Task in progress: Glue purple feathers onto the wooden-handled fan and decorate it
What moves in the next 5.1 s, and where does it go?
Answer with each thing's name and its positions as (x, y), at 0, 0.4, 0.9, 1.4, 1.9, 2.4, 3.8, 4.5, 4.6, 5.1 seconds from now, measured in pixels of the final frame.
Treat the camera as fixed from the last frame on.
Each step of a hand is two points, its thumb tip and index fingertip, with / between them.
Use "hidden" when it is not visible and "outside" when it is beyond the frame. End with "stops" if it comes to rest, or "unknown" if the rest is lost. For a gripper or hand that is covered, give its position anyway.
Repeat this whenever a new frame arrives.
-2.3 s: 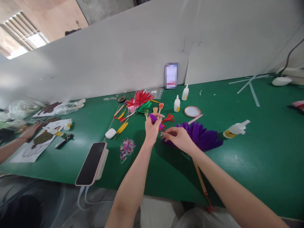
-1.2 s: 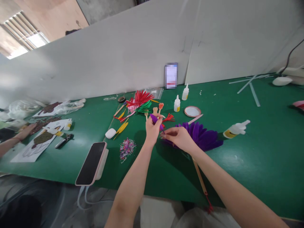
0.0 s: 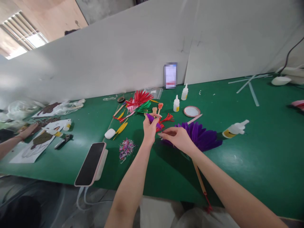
single purple feather: (152, 120) (155, 121) (156, 120) (159, 120) (159, 122) hidden (151, 119) stops
right hand: (160, 135)/(161, 136) (162, 134)/(163, 136) (167, 125)/(168, 129) (171, 123)/(171, 125) (168, 129)/(167, 129) (130, 141)/(130, 144) (165, 162)/(164, 151) (167, 161)/(167, 150) (168, 161)/(168, 150) (167, 162)/(164, 152)

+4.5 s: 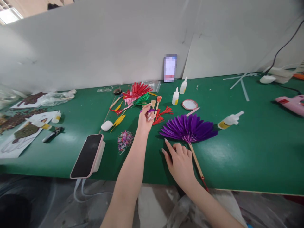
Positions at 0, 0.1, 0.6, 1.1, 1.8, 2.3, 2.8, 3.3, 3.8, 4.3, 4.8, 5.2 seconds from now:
single purple feather: (152, 111) (151, 111) (151, 111) (152, 111) (152, 112) (146, 110) (142, 107) (159, 116) (183, 121) (167, 114) (163, 123) (166, 127)
left hand: (151, 106)/(151, 105) (151, 106)/(151, 105) (151, 107)/(151, 106) (152, 107)/(152, 106) (151, 107)/(151, 106) (148, 106)/(147, 104) (142, 104)/(142, 102) (169, 117)/(167, 112) (188, 129)/(186, 126) (168, 112)/(166, 114) (166, 122)/(163, 124) (168, 125)/(164, 129)
right hand: (166, 151)/(166, 141) (167, 151)/(167, 141) (166, 152)/(163, 143) (163, 152)/(162, 141) (155, 150)/(160, 139) (147, 152)/(143, 147) (143, 141)/(141, 140) (167, 146)/(172, 140) (189, 143)/(188, 155) (205, 146)/(202, 147) (193, 151)/(191, 132) (191, 152)/(188, 133)

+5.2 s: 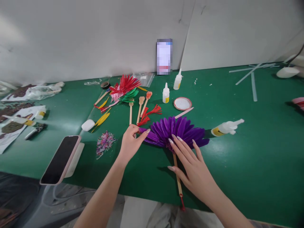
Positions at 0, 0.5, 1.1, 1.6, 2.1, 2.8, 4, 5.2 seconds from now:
purple feather fan with wooden handle: (174, 134) (174, 134) (174, 134) (174, 134) (174, 134) (174, 134) (179, 145) (178, 150)
single purple feather: (147, 133) (152, 132) (154, 134) (154, 133) hidden hidden hidden hidden
left hand: (149, 131)/(146, 135) (154, 131)/(149, 136) (157, 131)/(150, 132) (154, 129)/(148, 133) (134, 137)/(133, 144) (173, 173)/(174, 181) (161, 160)/(168, 154) (187, 173)/(188, 165)

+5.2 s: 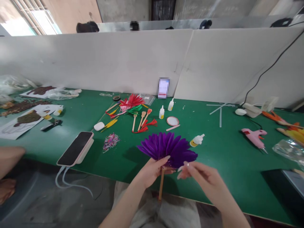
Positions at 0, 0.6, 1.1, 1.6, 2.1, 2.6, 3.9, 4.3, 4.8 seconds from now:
purple feather fan with wooden handle: (166, 152) (170, 161) (170, 162) (170, 162) (161, 156) (159, 156) (158, 155) (158, 153) (156, 154)
left hand: (169, 158)/(171, 157) (172, 164)/(174, 164) (173, 170)/(177, 166) (173, 170)/(176, 166) (163, 162)/(164, 160) (161, 162)/(163, 159) (160, 161)/(163, 160) stops
right hand: (185, 166)/(181, 172) (140, 144)/(149, 141) (140, 146)/(149, 144) (139, 145)/(149, 145) (151, 133)/(159, 137) (149, 137)/(155, 142) (155, 134)/(159, 138) (162, 138)/(163, 140) (166, 136)/(166, 139)

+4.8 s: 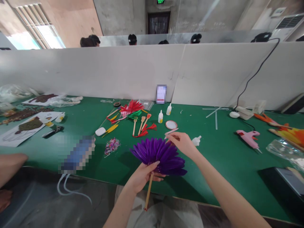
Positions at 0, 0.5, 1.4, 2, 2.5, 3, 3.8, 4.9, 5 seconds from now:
purple feather fan with wooden handle: (157, 157) (157, 163) (152, 168) (153, 168) (154, 168) (155, 167) (157, 148) (163, 132) (163, 133)
left hand: (159, 163)/(162, 162) (161, 169)/(162, 167) (155, 176)/(157, 171) (158, 176)/(158, 171) (157, 178)/(157, 173) (157, 176)/(158, 172) (151, 150)/(159, 148) (149, 127)/(148, 127) (149, 129)/(149, 128)
right hand: (166, 138)/(166, 141) (165, 145)/(166, 149) (165, 158)/(165, 160) (166, 158)/(166, 160) (167, 156)/(167, 158) (168, 157)/(167, 158) (161, 163)/(158, 155) (162, 138)/(161, 141) (161, 138)/(161, 141)

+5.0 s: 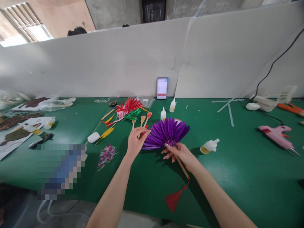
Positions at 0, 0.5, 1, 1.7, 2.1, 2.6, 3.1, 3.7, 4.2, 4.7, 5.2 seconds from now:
purple feather fan with wooden handle: (167, 137) (167, 138) (166, 139) (166, 138) (166, 139) (166, 139) (166, 139) (165, 139) (167, 137) (176, 139) (179, 144)
left hand: (149, 133)/(149, 132) (148, 133)/(147, 135) (149, 132)/(146, 134) (149, 134)/(147, 135) (149, 134)/(148, 136) (149, 134)/(147, 137) (147, 132)/(149, 136) (142, 129)/(146, 133) (130, 127)/(135, 129) (126, 127)/(132, 130) (126, 128)/(132, 131)
right hand: (166, 145)/(165, 147) (165, 146)/(165, 148) (165, 147)/(165, 151) (164, 150)/(165, 153) (163, 149)/(166, 153) (163, 149)/(166, 156) (163, 148)/(166, 155) (164, 148)/(166, 154) (166, 150)/(167, 149) (175, 147)/(172, 152) (173, 154)/(174, 157)

